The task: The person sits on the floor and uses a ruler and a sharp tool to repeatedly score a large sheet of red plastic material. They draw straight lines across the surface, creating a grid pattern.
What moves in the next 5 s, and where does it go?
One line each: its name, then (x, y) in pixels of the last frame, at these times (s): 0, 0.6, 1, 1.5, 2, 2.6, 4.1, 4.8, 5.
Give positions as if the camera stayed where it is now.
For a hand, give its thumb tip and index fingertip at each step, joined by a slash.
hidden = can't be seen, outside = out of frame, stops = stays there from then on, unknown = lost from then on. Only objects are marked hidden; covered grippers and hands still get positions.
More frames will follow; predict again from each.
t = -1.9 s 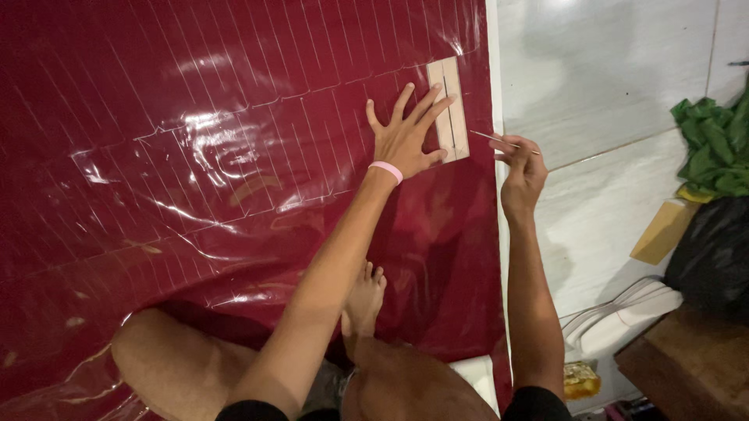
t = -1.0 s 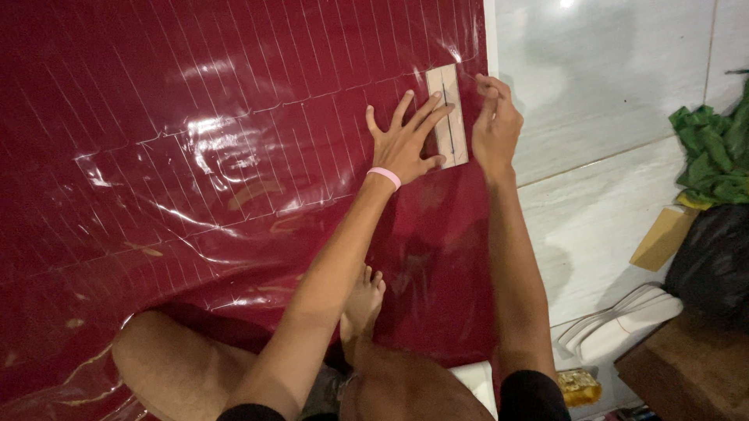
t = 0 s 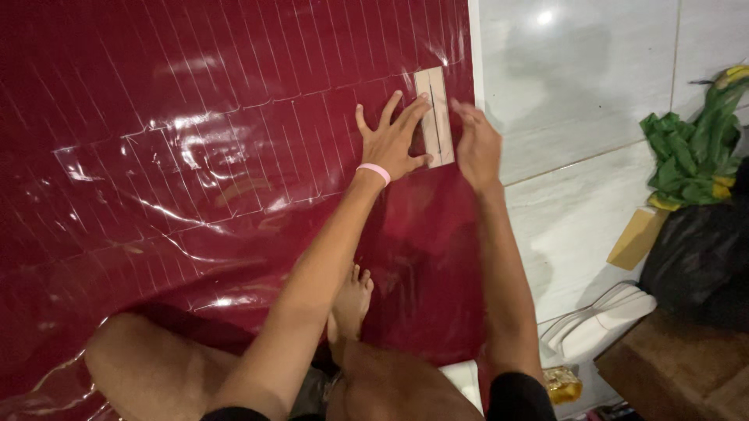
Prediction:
beige slotted ruler template: (434, 117) (359, 166) (351, 168) (331, 171) (314, 259) (277, 239) (243, 243) (276, 246) (270, 244)
thin pointed scoring tool: (463, 117) (465, 167) hidden hidden hidden hidden hidden hidden hidden
left hand: (429, 164)/(428, 104) (356, 206)/(357, 155) (230, 287)/(203, 278) (231, 294)/(197, 283) (286, 305)/(274, 279) (286, 322)/(274, 295) (246, 257)/(213, 214) (282, 317)/(269, 277) (241, 277)/(229, 238)
right hand: (468, 112)/(456, 108) (464, 165)/(455, 165) (353, 192)/(385, 158) (337, 196)/(348, 189) (318, 283)/(328, 273) (278, 260)/(283, 243) (264, 281)/(261, 243) (291, 284)/(296, 249) (281, 279)/(286, 247)

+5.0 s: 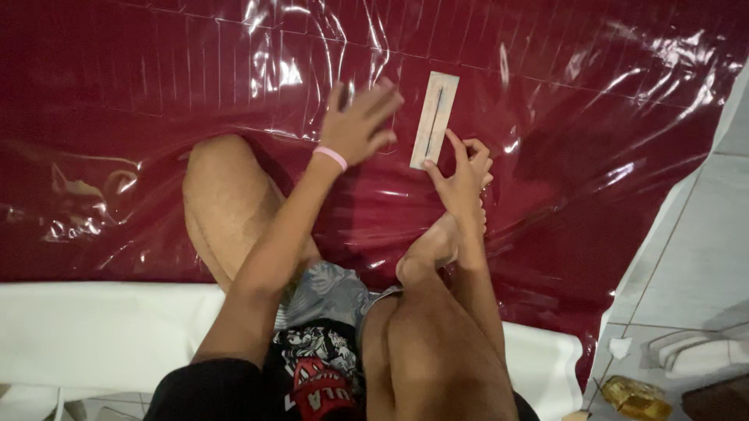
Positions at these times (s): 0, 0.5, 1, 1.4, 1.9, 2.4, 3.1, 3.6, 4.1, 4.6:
beige slotted ruler template: (434, 120) (421, 113) (411, 108) stops
thin pointed scoring tool: hidden hidden hidden hidden hidden hidden (471, 93) (442, 115) (431, 162) (415, 157)
left hand: (396, 140)/(398, 98) (398, 142)/(402, 97) (393, 149)/(404, 89) (395, 149)/(403, 86) (394, 150)/(403, 88) (396, 149)/(403, 87) (392, 151)/(418, 91) (392, 150)/(423, 88) (391, 152)/(423, 88) (391, 151)/(413, 72)
right hand: (424, 163)/(448, 131) (414, 163)/(435, 128) (408, 158)/(424, 125) (408, 157)/(425, 126) (407, 158)/(423, 127) (408, 158)/(424, 128) (480, 88)/(466, 89) (442, 121)/(436, 108) (433, 167)/(422, 162) (416, 160)/(410, 149)

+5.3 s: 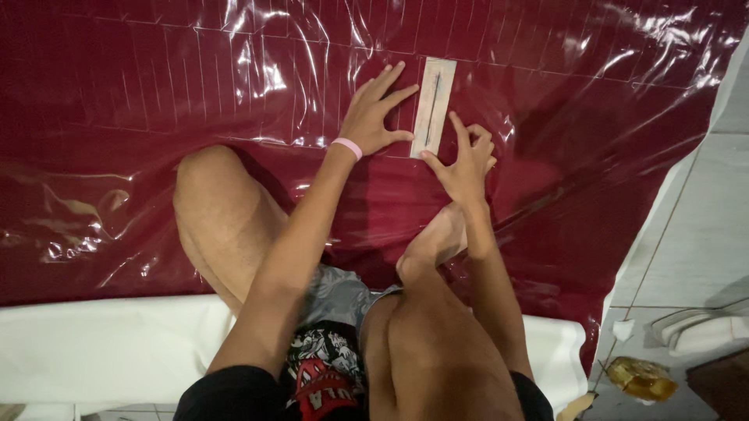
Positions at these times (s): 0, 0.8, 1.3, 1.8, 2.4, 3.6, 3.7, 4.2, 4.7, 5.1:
beige slotted ruler template: (433, 109) (430, 107) (427, 111) (429, 107) (431, 106) (458, 116) stops
thin pointed scoring tool: hidden hidden (496, 120) (473, 82) (450, 168) hidden hidden (517, 151) (518, 151) (520, 123)
left hand: (413, 144)/(418, 85) (412, 145)/(419, 88) (410, 145)/(427, 89) (410, 142)/(439, 85) (409, 147)/(442, 84) (436, 149)/(441, 92) (435, 147)/(441, 92) (436, 148)/(445, 92) (436, 148)/(444, 90) (435, 157)/(448, 92)
right hand: (419, 158)/(447, 117) (419, 157)/(442, 119) (484, 116)/(487, 105) (476, 88)/(467, 72) (457, 176)/(442, 166) (446, 160)/(472, 124) (445, 164)/(470, 127) (443, 160)/(465, 126) (443, 161)/(465, 126) (497, 125)/(505, 110)

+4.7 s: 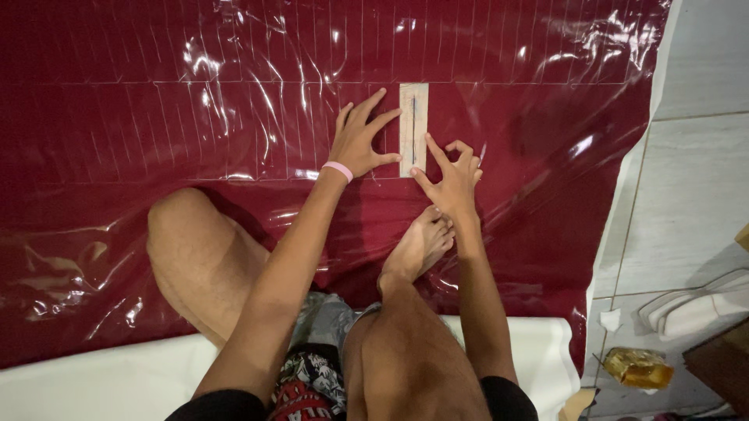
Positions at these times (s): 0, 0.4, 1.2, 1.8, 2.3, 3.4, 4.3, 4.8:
beige slotted ruler template: (413, 130) (413, 132) (415, 128) (414, 128) (432, 134) (437, 131) stops
thin pointed scoring tool: (480, 158) (477, 132) (450, 189) (433, 118) (466, 140) (493, 117) (478, 181) (460, 178)
left hand: (401, 165)/(400, 110) (402, 172)/(405, 111) (401, 171)/(418, 110) (402, 172)/(407, 98) (420, 178)/(428, 113) (427, 177)/(434, 119) stops
right hand: (411, 176)/(427, 140) (456, 136)/(462, 121) (447, 193)/(436, 180) (440, 133)/(427, 121) (477, 147)/(466, 138) (498, 115)/(487, 106) (476, 180)/(462, 175) (463, 183)/(455, 179)

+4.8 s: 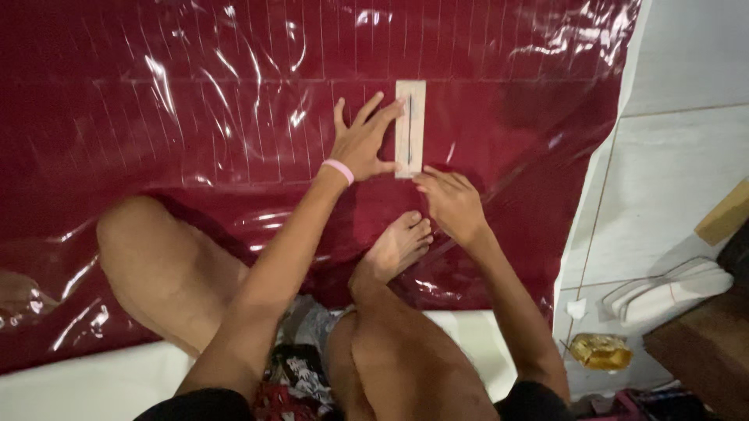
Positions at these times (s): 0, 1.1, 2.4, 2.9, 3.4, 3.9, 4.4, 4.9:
beige slotted ruler template: (410, 129) (434, 131) (434, 132) (437, 131) (460, 132) stops
thin pointed scoring tool: (428, 179) (482, 137) (468, 169) (466, 173) (501, 155) (505, 147) (503, 118) (482, 185)
left hand: (397, 173)/(399, 113) (423, 173)/(426, 118) (423, 173)/(426, 114) (426, 174)/(429, 117) (448, 174)/(453, 118) stops
right hand: (432, 184)/(423, 180) (492, 143)/(479, 134) (472, 173)/(455, 166) (471, 177)/(458, 170) (514, 159)/(503, 150) (519, 154)/(505, 145) (506, 123)/(497, 112) (479, 188)/(472, 180)

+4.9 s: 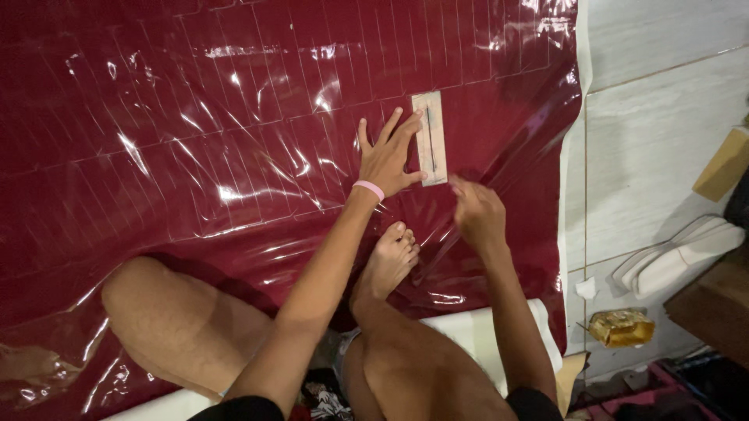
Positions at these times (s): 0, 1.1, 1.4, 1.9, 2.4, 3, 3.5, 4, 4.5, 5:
beige slotted ruler template: (429, 138) (447, 137) (458, 133) (456, 135) (455, 133) (456, 134) (453, 131) (469, 128) (485, 106) (485, 106)
thin pointed scoring tool: (462, 186) (479, 165) (495, 165) (499, 153) (498, 112) (484, 193) (481, 129) hidden hidden hidden
left hand: (426, 180)/(419, 122) (439, 179)/(437, 121) (450, 175)/(449, 119) (451, 176)/(446, 122) (450, 176)/(446, 124) (449, 173)/(445, 123) (448, 173)/(443, 121) (460, 171)/(463, 113) (380, 190)/(369, 159) (354, 210)/(342, 182)
right hand: (460, 189)/(452, 182) (484, 176)/(476, 168) (501, 169)/(495, 161) (505, 157)/(496, 149) (502, 115)/(492, 103) (487, 191)/(478, 187) (487, 136)/(473, 128) (536, 206)/(537, 204) (540, 198)/(558, 190) (533, 179)/(554, 163)

